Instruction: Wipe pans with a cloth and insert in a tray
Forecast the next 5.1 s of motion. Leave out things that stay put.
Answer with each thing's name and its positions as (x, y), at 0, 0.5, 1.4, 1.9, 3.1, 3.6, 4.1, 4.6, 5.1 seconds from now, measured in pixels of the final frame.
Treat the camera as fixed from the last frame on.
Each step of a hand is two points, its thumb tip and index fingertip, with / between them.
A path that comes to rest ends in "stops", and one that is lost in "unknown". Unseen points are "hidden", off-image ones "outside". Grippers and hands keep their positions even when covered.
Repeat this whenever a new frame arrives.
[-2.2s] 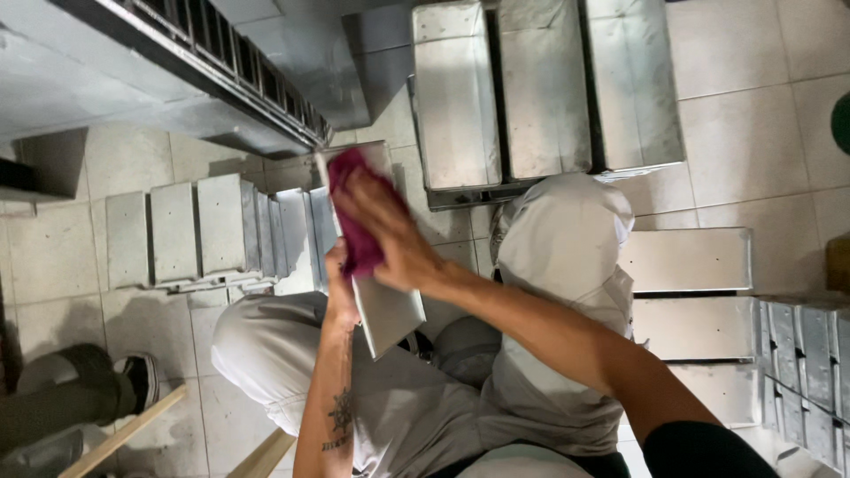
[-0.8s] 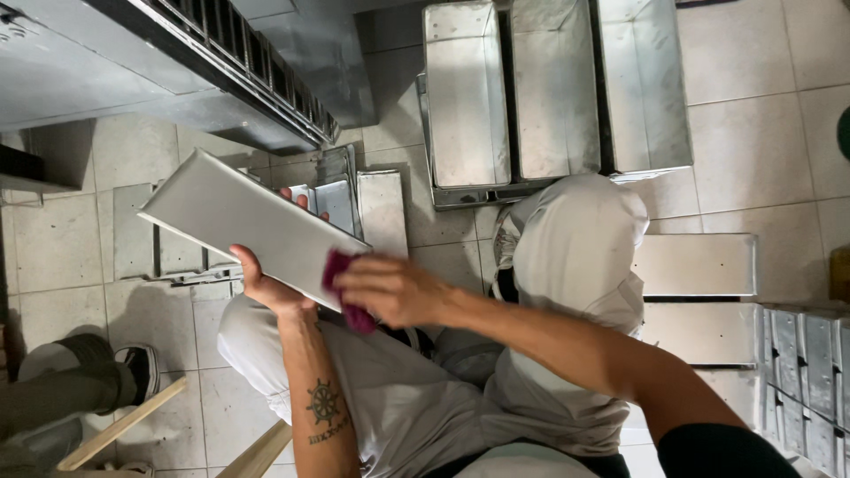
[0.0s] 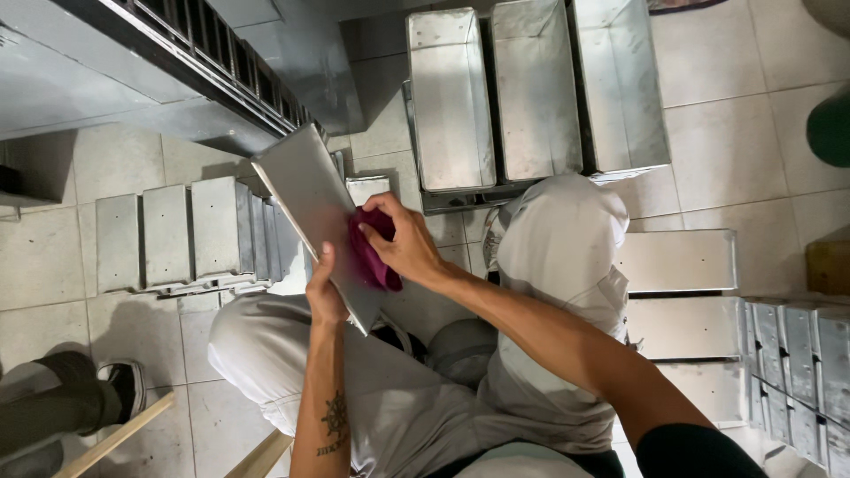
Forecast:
magenta cloth: (372, 248) (379, 240) (372, 253) (361, 232) (336, 282) (362, 276) (373, 257) (377, 254) (376, 245)
flat metal pan lid with smudges: (319, 223) (350, 240) (311, 219) (359, 257) (297, 240) (255, 247) (291, 238) (298, 251) (271, 272)
left hand: (328, 248)/(336, 224) (369, 252)/(356, 236) (299, 225)/(251, 209) (331, 249)/(359, 231) (265, 250)/(327, 223) (220, 281)/(251, 215) (343, 278)/(342, 260) (342, 298)/(353, 281) (322, 300)/(331, 283)
right hand: (363, 234)/(366, 216) (375, 215)/(382, 208) (362, 257)/(363, 233) (359, 246)/(359, 194) (348, 303)/(328, 280) (368, 285)/(356, 269) (379, 254)/(364, 247) (381, 224)/(366, 233) (377, 243)/(368, 226)

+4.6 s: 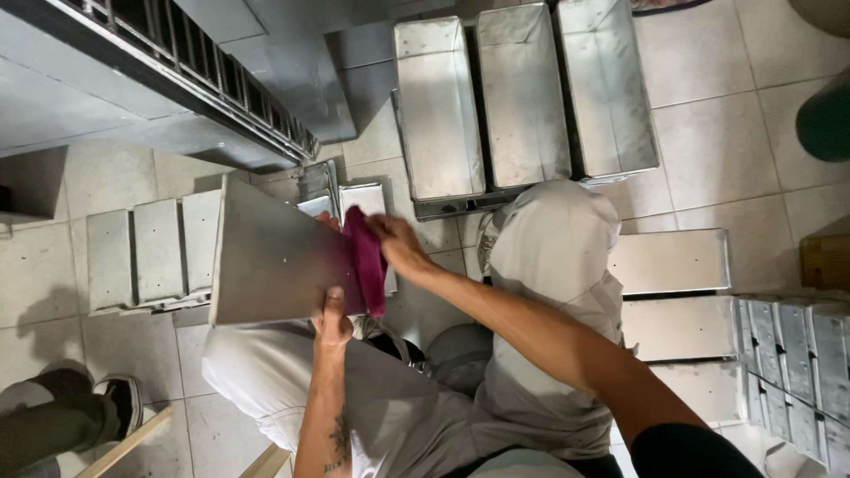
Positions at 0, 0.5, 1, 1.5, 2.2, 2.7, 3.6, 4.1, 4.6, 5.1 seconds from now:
magenta cloth: (365, 259) (364, 250) (355, 276) (369, 270) (358, 268) (364, 238) (341, 299) (335, 293) (337, 287) (373, 284)
flat metal pan lid with smudges: (286, 259) (258, 281) (263, 288) (292, 295) (260, 292) (224, 254) (284, 217) (307, 213) (317, 229) (283, 221)
left hand: (331, 305)/(342, 287) (311, 308)/(319, 290) (345, 297)/(343, 284) (339, 284)/(329, 266) (329, 286)/(331, 269) (291, 292)/(278, 272) (290, 243)/(313, 226) (282, 240)/(348, 228) (294, 255)/(348, 239) (304, 267)/(313, 230)
right hand: (368, 230)/(354, 239) (365, 248)/(356, 231) (341, 283)/(349, 274) (348, 265)/(356, 260) (340, 281)/(349, 270) (348, 253)/(348, 242) (337, 309)/(344, 298) (324, 311)/(328, 288) (340, 308)/(316, 280) (392, 279)/(355, 273)

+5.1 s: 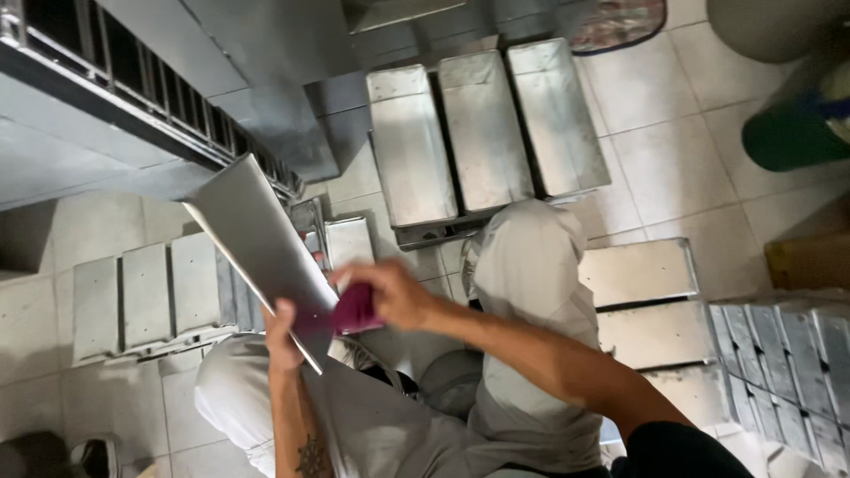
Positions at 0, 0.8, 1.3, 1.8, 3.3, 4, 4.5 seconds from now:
magenta cloth: (356, 308) (480, 392) (475, 450) (469, 407) (479, 402) (462, 325) (456, 347)
flat metal pan lid with smudges: (268, 255) (385, 278) (438, 320) (429, 285) (449, 287) (433, 216) (431, 223)
left hand: (289, 296)/(297, 262) (327, 268)/(304, 234) (399, 300)/(393, 280) (397, 279)/(384, 256) (376, 115)/(375, 89) (419, 136)/(372, 88) (418, 141)/(371, 105)
right hand: (374, 303)/(338, 299) (452, 363)/(448, 333) (466, 411)/(467, 377) (463, 366)/(463, 354) (486, 358)/(490, 361) (467, 287)/(467, 275) (460, 326)/(455, 319)

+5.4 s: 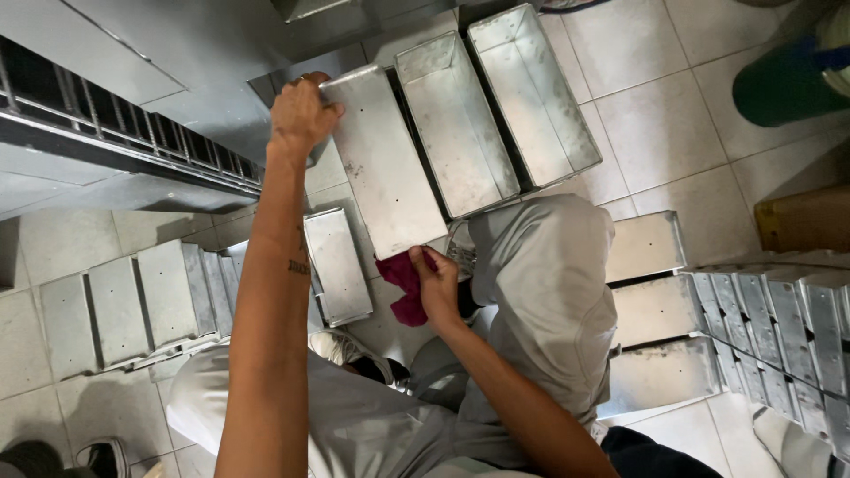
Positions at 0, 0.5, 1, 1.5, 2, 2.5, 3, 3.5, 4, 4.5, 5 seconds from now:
magenta cloth: (404, 284) (400, 282) (317, 310) (290, 277) (290, 248) (311, 195) (235, 270) (244, 189) (272, 243) (295, 288) (282, 260)
flat metal pan lid with smudges: (385, 162) (382, 158) (377, 144) stops
flat metal pan lid: (337, 266) (337, 266) (337, 266) (329, 261) (337, 263) (308, 262) (237, 238) (219, 294) (259, 252) (215, 236) (179, 310)
left hand: (340, 113)/(331, 93) (344, 116)/(306, 74) (318, 247)/(316, 238) (359, 309)/(322, 302) (356, 306)/(329, 302) (292, 284)/(278, 275) (178, 324)/(190, 295) (208, 361)/(212, 342) (234, 366)/(214, 353) (199, 331)/(186, 298) (228, 298)/(241, 273)
right hand: (414, 255)/(411, 277) (409, 252)/(410, 274) (320, 325)/(305, 288) (293, 269)/(288, 270) (297, 239)/(284, 234) (350, 168)/(331, 168) (243, 335)/(194, 339) (245, 240)/(214, 205) (308, 206)/(310, 219) (274, 226)/(270, 201) (245, 329)/(214, 309)

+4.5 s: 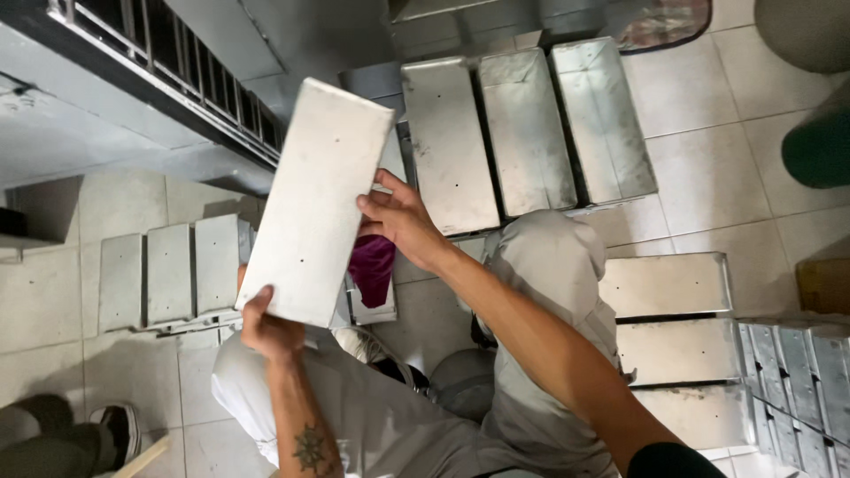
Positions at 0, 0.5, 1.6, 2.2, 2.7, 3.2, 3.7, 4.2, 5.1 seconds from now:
magenta cloth: (372, 268) (364, 240) (353, 275) (333, 258) (347, 245) (355, 248) (337, 274) (329, 269) (343, 262)
flat metal pan lid: (316, 206) (277, 266) (224, 245) (277, 295) (355, 306) (359, 300) (304, 271) (309, 265) (298, 272)
left hand: (268, 299)/(257, 268) (315, 266)/(322, 248) (259, 273)/(270, 246) (257, 278)/(288, 257) (300, 263)/(358, 240) (303, 270)/(367, 239) (263, 267)/(310, 231) (286, 267)/(319, 244) (279, 262)/(307, 226)
right hand: (359, 208)/(355, 186) (311, 303)/(287, 280) (358, 281)/(368, 275) (336, 242)/(350, 236) (333, 266)/(315, 233) (348, 283)/(319, 252) (335, 314)/(305, 284) (320, 287)/(302, 262) (341, 290)/(312, 275)

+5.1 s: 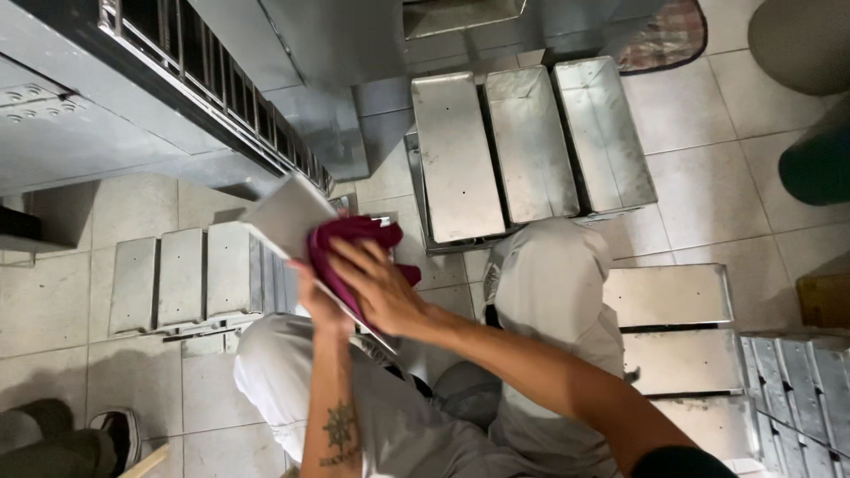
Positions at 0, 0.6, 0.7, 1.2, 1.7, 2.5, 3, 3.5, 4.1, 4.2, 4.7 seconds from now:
magenta cloth: (356, 258) (372, 290) (377, 290) (358, 316) (361, 271) (403, 284) (402, 273) (394, 200) (453, 298) stops
flat metal pan lid: (319, 259) (261, 260) (268, 258) (286, 261) (328, 237) (328, 242) (325, 270) (321, 279) (343, 275) (350, 273) (259, 286)
left hand: (295, 257)/(321, 225) (208, 286)/(245, 225) (214, 280)/(256, 223) (240, 259)/(286, 218) (317, 270)/(335, 246) (309, 258)/(287, 234) (283, 279)/(292, 236) (273, 269)/(307, 239) (292, 264)/(332, 239) (281, 270)/(334, 232) (254, 285)/(275, 247)
right hand: (351, 287)/(325, 271) (372, 291)/(351, 290) (376, 289)/(357, 279) (366, 332)/(353, 331) (344, 309)/(335, 254) (379, 266)/(365, 245) (376, 249)/(366, 240) (407, 216)/(403, 216) (345, 287)/(335, 280) (339, 274)/(334, 269) (377, 314)/(376, 316)

